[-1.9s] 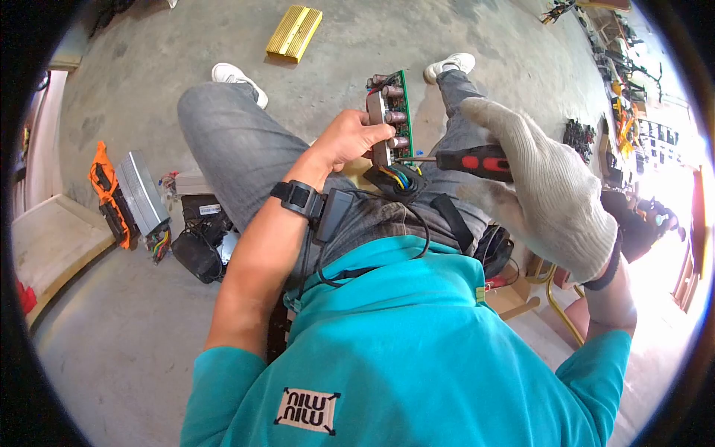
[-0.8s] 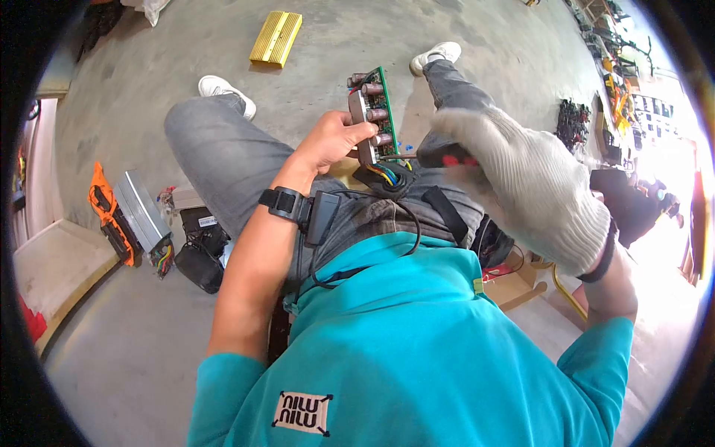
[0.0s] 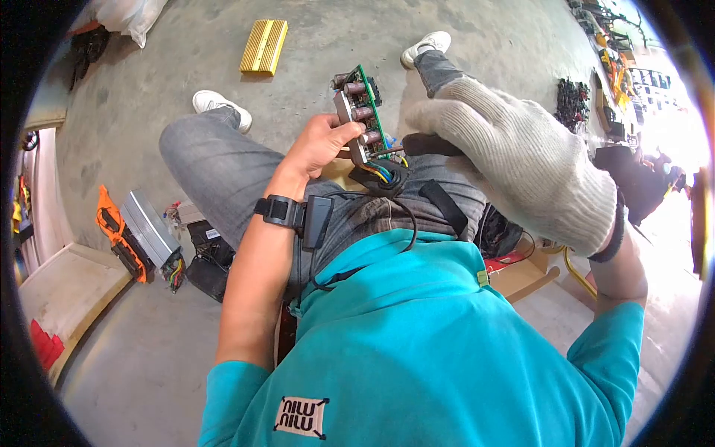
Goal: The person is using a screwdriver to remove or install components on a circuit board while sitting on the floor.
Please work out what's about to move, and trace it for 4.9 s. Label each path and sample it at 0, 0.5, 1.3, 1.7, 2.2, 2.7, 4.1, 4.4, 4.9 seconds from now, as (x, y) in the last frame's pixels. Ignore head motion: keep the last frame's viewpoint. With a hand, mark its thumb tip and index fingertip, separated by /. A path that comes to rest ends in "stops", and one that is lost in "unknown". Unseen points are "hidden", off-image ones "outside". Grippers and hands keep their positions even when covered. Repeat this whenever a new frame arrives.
right hand: (458, 166)/(425, 110) (461, 155)/(433, 103) (461, 165)/(431, 120) (458, 170)/(435, 112) (455, 171)/(432, 103) (460, 173)/(443, 106) (457, 157)/(428, 129) (474, 153)/(445, 125) (482, 160)/(461, 129)

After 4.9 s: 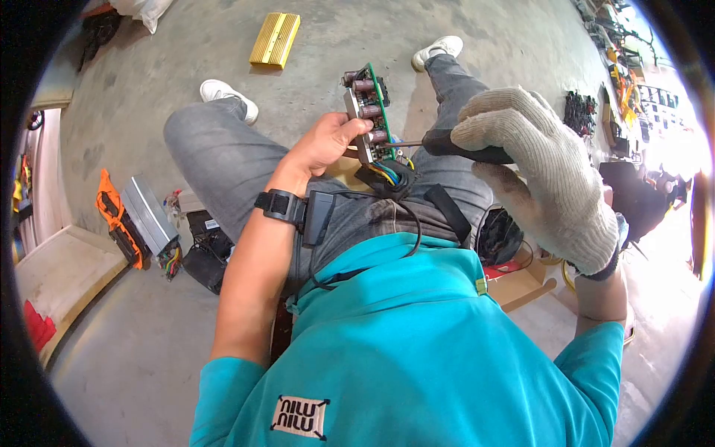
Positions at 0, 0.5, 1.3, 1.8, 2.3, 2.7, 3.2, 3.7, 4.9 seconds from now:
black and red screwdriver: (445, 143) (444, 142) (430, 140) (407, 144) (421, 145) (417, 139) (421, 140) (431, 135) (431, 138)
right hand: (492, 167)/(476, 134) (486, 165)/(472, 135) (477, 164)/(456, 134) (449, 155)/(419, 133) (450, 154)/(429, 112) (449, 153)/(420, 113) (462, 154)/(441, 108) (479, 149)/(466, 108) (479, 156)/(462, 99)

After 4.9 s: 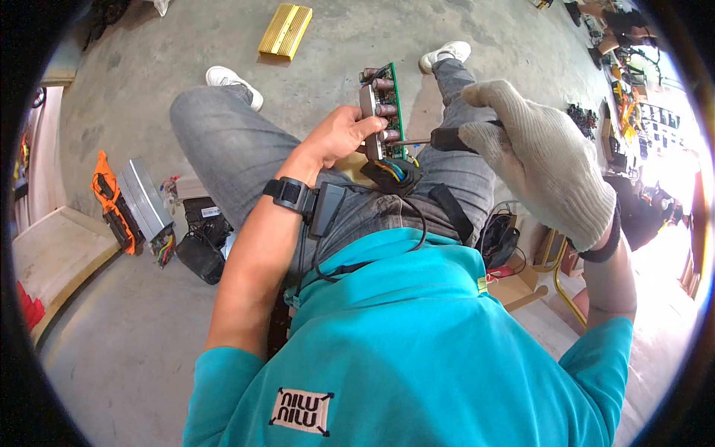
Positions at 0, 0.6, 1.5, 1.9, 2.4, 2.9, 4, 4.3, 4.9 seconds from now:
green circuit board with heatsink and wires: (382, 113) (383, 112) (385, 111) (386, 111) (390, 109) (401, 114) (415, 115) stops
black and red screwdriver: (448, 139) (454, 137) (457, 138) (450, 146) (457, 136) (462, 134) (489, 145) (482, 152) (477, 151)
left hand: (383, 121)/(390, 124) (384, 121)/(390, 122) (389, 117)/(394, 119) (387, 116)/(388, 124) (386, 137)/(390, 127) (394, 139)/(397, 129) (408, 131)/(401, 132) (405, 132)/(397, 134) (402, 133)/(398, 134)
right hand: (492, 159)/(480, 104) (492, 154)/(477, 100) (486, 157)/(480, 97) (497, 167)/(470, 143) (503, 160)/(477, 138) (502, 160)/(474, 127) (519, 168)/(505, 139) (512, 179)/(499, 146) (503, 178)/(494, 149)

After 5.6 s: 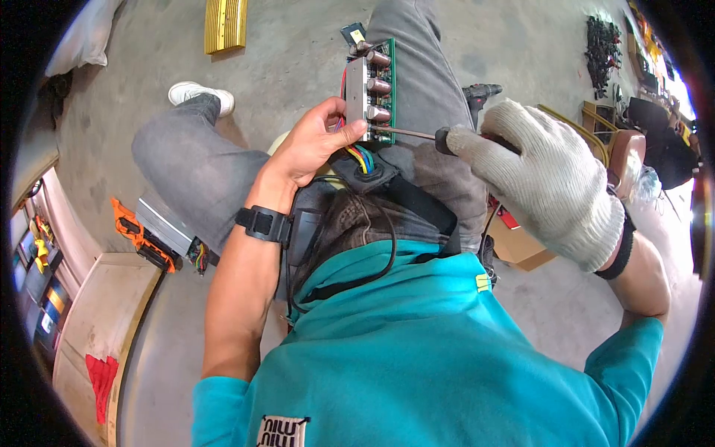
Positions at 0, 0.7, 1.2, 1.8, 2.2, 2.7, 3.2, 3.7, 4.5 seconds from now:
black and red screwdriver: (445, 140) (456, 136) (460, 129) (462, 126) (460, 123) (460, 129) (459, 121) stops
right hand: (488, 169)/(464, 140) (510, 167)/(493, 139) (522, 158)/(505, 121) (520, 154)/(504, 121) (513, 148)/(510, 121) (511, 132)/(506, 120) (518, 132)/(505, 109) (514, 130)/(505, 104) (518, 131)/(521, 91)

